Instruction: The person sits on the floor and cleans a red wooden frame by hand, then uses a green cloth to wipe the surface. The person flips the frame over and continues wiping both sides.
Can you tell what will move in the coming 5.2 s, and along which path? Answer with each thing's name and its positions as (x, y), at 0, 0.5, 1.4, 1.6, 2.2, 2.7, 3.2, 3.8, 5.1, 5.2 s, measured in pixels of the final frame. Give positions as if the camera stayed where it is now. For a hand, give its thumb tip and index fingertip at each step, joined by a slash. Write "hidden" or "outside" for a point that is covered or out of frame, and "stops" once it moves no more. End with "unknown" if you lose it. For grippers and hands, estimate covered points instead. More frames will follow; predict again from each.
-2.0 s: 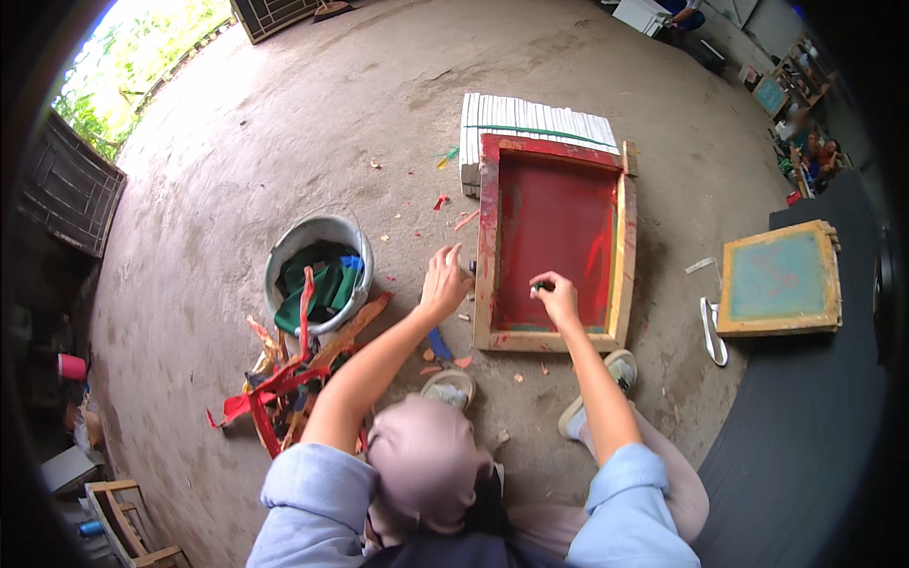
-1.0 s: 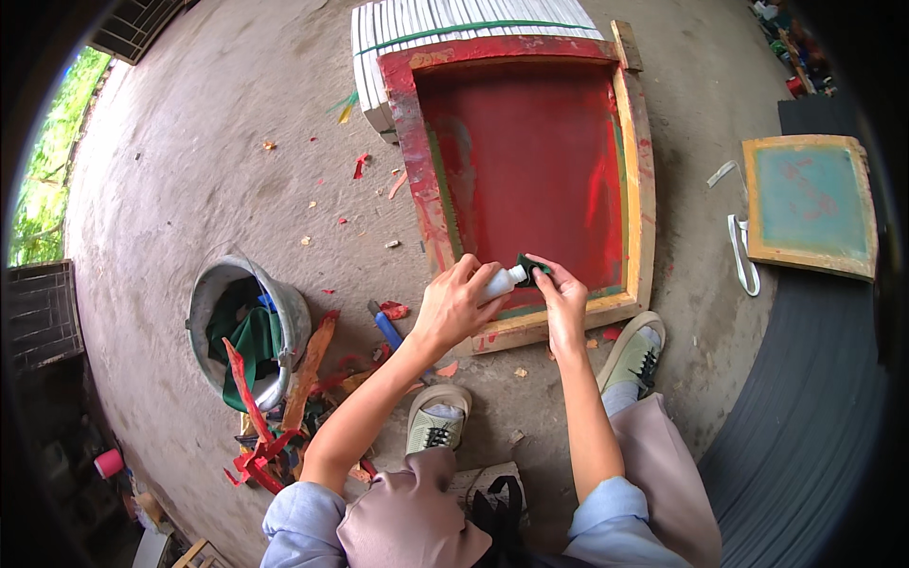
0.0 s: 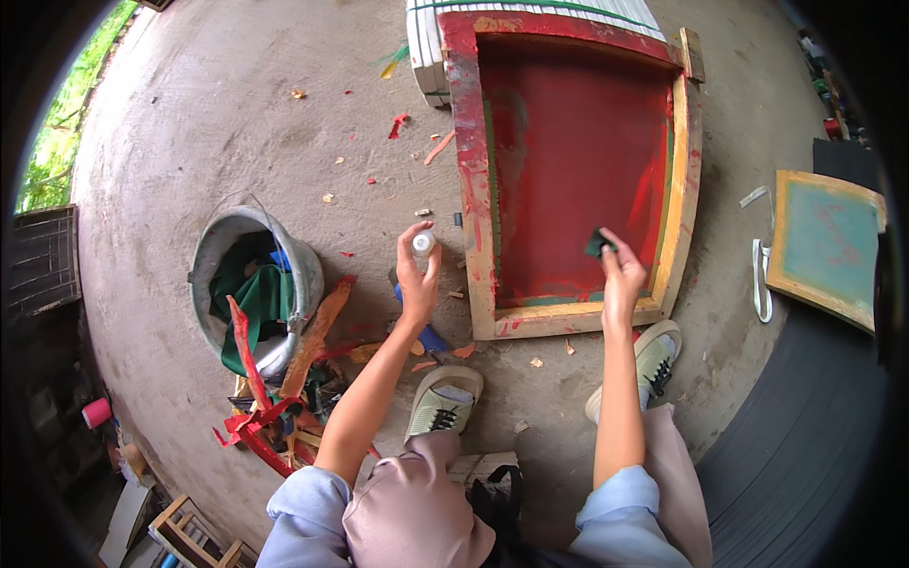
small dark green cloth: (598, 246) (601, 229) (528, 245) (512, 249) (615, 139) (514, 257) (628, 246) (608, 267) (521, 259) (525, 256)
left hand: (437, 244)/(424, 225) (466, 240)/(448, 212) (487, 215)/(492, 185) (488, 216)/(494, 186) (490, 219)/(496, 189) (488, 220)/(493, 190) (488, 221)/(497, 192) (483, 219)/(492, 191) (488, 220)/(496, 195) (491, 225)/(501, 200)
right hand: (604, 248)/(603, 229) (575, 246)/(603, 225) (563, 249)/(570, 218) (523, 279)/(517, 250) (603, 170)/(619, 136) (541, 271)/(528, 243) (588, 269)/(603, 243) (576, 285)/(600, 263) (550, 272)/(525, 253) (593, 178)/(601, 142)

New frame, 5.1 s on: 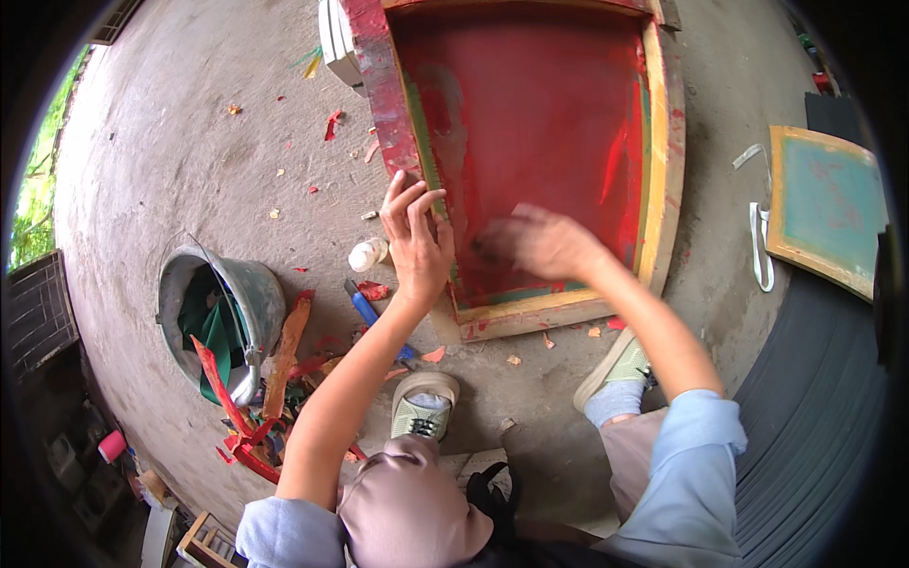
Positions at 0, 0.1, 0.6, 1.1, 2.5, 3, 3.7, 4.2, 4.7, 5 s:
small dark green cloth: (486, 248) (489, 246) (506, 231) (527, 214) (549, 199) (528, 243) (550, 220) (521, 238) (535, 238) (501, 241)
right hand: (518, 261)/(486, 244) (554, 152)/(559, 109) (535, 200)/(545, 156) (560, 226)/(555, 222) (551, 208)/(546, 203) (534, 243)/(529, 240) (544, 234)/(551, 208) (527, 271)/(516, 243) (557, 251)/(554, 217) (515, 274)/(499, 244)

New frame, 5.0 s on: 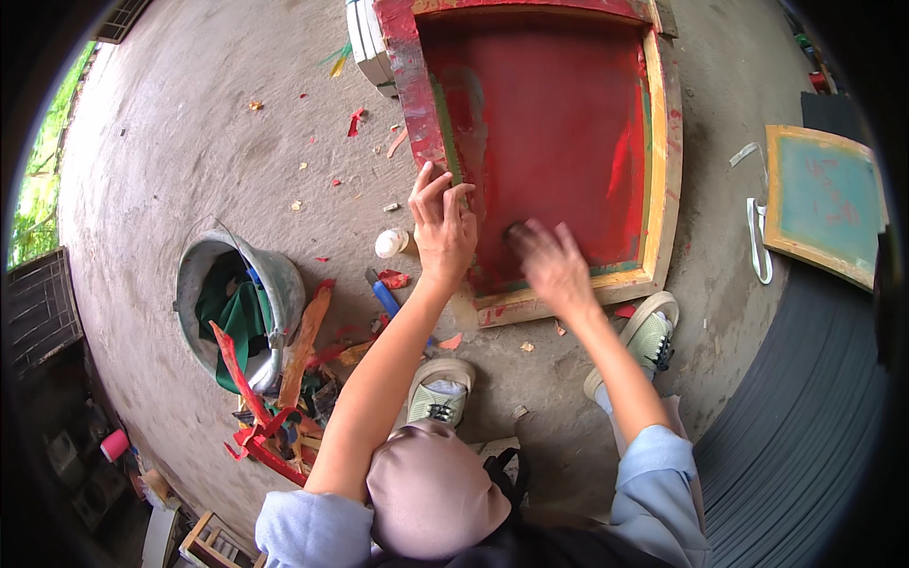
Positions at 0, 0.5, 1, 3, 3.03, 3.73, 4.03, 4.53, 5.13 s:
red wooden screen-printing frame: (543, 149) (543, 149) (543, 149) (548, 154) (552, 151) hidden hidden (766, 88) (653, 76)
small dark green cloth: (516, 233) (545, 218) (579, 194) hidden hidden (425, 345) stops
left hand: (458, 208)/(468, 186) (463, 206)/(472, 188) (478, 204)/(476, 189) (454, 195)/(405, 167) (455, 193)/(406, 163) unknown
right hand: (528, 265)/(514, 235) (534, 253)/(537, 222) (573, 186)/(568, 179) (647, 181)/(669, 172) (652, 181)/(673, 172) unknown

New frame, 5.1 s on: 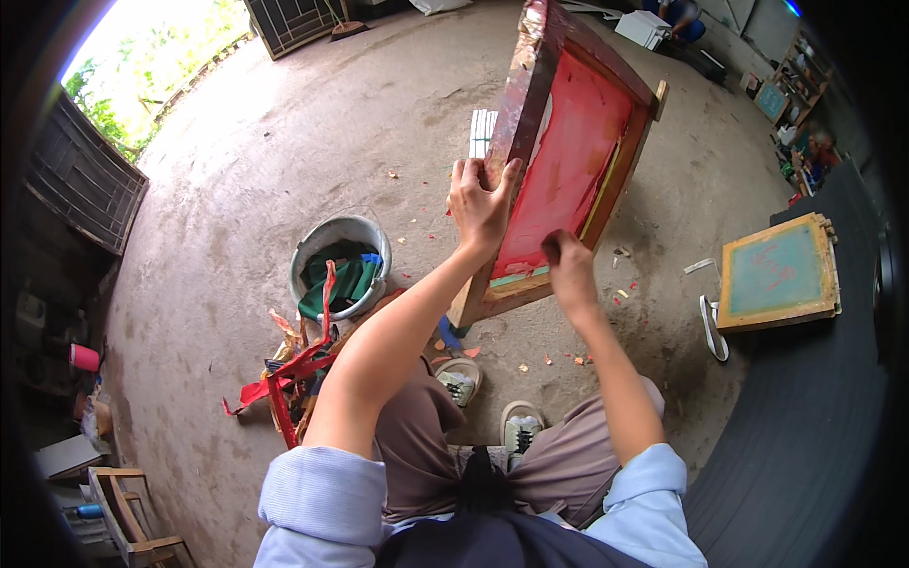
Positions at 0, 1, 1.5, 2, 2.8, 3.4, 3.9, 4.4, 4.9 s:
red wooden screen-printing frame: (561, 168) (557, 189) (573, 189) (599, 208) (619, 233) (621, 229) (655, 211) (623, 182) (557, 244)
left hand: (520, 163)/(488, 174) (526, 181)/(493, 188) (540, 191)/(506, 191) (587, 212)/(579, 204) (627, 222)/(615, 218) (573, 228)/(571, 213) (530, 185)/(503, 175) (503, 162)/(506, 182) (482, 248)/(472, 264)
right hand: (548, 252)/(544, 245) (490, 274)/(498, 272) (508, 265)/(505, 268) (613, 209)/(600, 205) (650, 233)/(641, 231) (636, 228)/(651, 233) (739, 266)/(726, 251) (730, 235)/(715, 227) (630, 245)/(630, 254)

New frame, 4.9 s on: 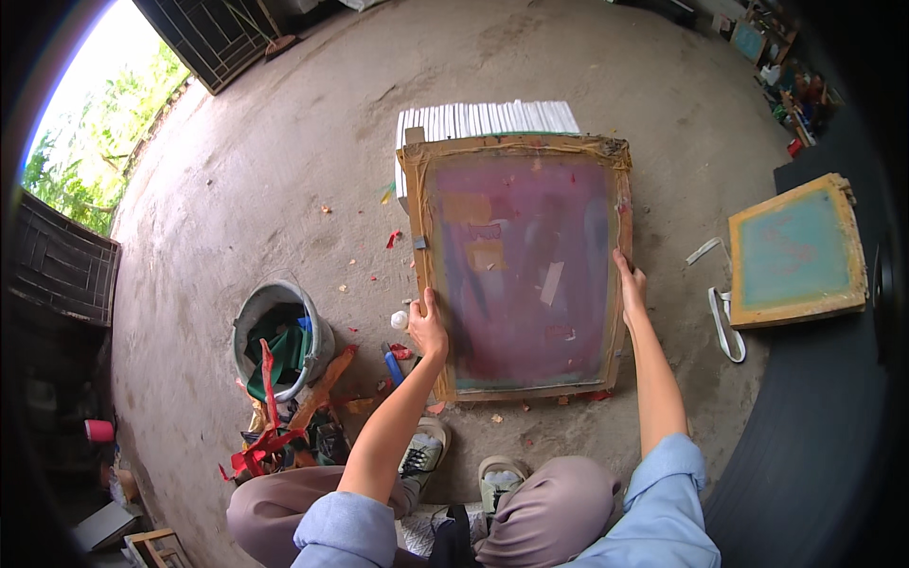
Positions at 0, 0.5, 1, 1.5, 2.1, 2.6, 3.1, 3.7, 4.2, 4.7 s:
left hand: (427, 287)/(424, 302) (433, 287)/(424, 297) (424, 268)/(411, 254) (438, 251)/(430, 230) (437, 246)/(429, 233) (428, 246)/(428, 240) (432, 240)/(425, 238) (410, 264)/(406, 266) (371, 379)/(366, 370) (397, 378)/(389, 378)
right hand: (616, 251)/(618, 255) (602, 248)/(613, 253) (536, 244)/(542, 235) (459, 275)/(461, 251) (450, 276)/(458, 249) (450, 276)/(460, 246) (451, 274)/(461, 247) (444, 274)/(456, 250) (446, 289)/(446, 278) (455, 338)/(455, 330)

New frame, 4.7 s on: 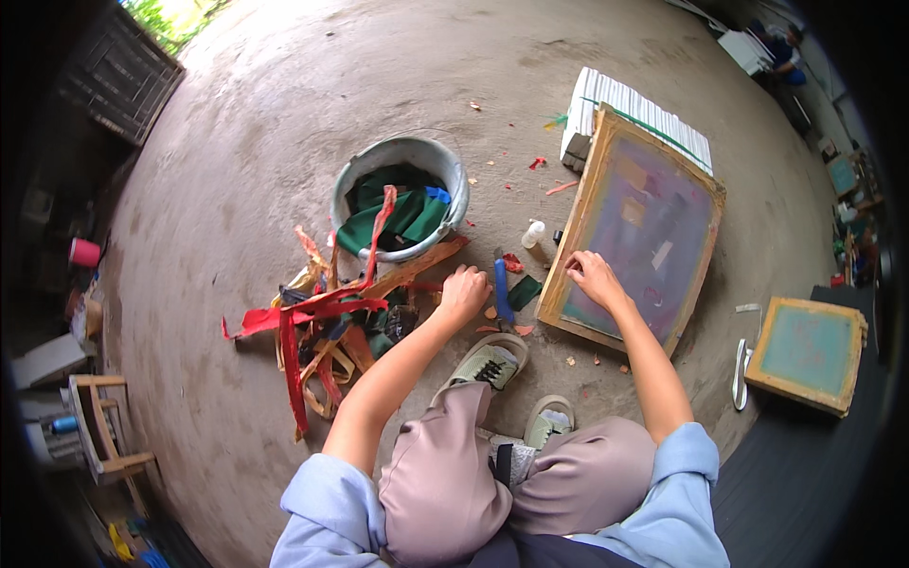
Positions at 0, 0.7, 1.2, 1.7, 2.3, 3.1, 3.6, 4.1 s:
small dark green cloth: (524, 293) (525, 287) (573, 257) (653, 226) (682, 276) (638, 269) (614, 243) (598, 234)
small white plastic bottle: (535, 240) (535, 240) (526, 235) (591, 192) (684, 256) (639, 249) (613, 224) (533, 236)
left hand: (491, 287)/(481, 284) (522, 289)/(523, 278) (533, 244)/(525, 219) (592, 210)/(585, 183) (680, 276)/(673, 241) (626, 255)/(624, 236) (603, 232)/(598, 218) (542, 243)/(539, 224)
right hand: (569, 272)/(569, 265) (549, 285)/(552, 271) (573, 255)/(576, 256) (655, 215)/(650, 210) (694, 258)/(688, 242) (644, 246)/(639, 242) (622, 228)/(615, 224) (604, 225)/(598, 222)

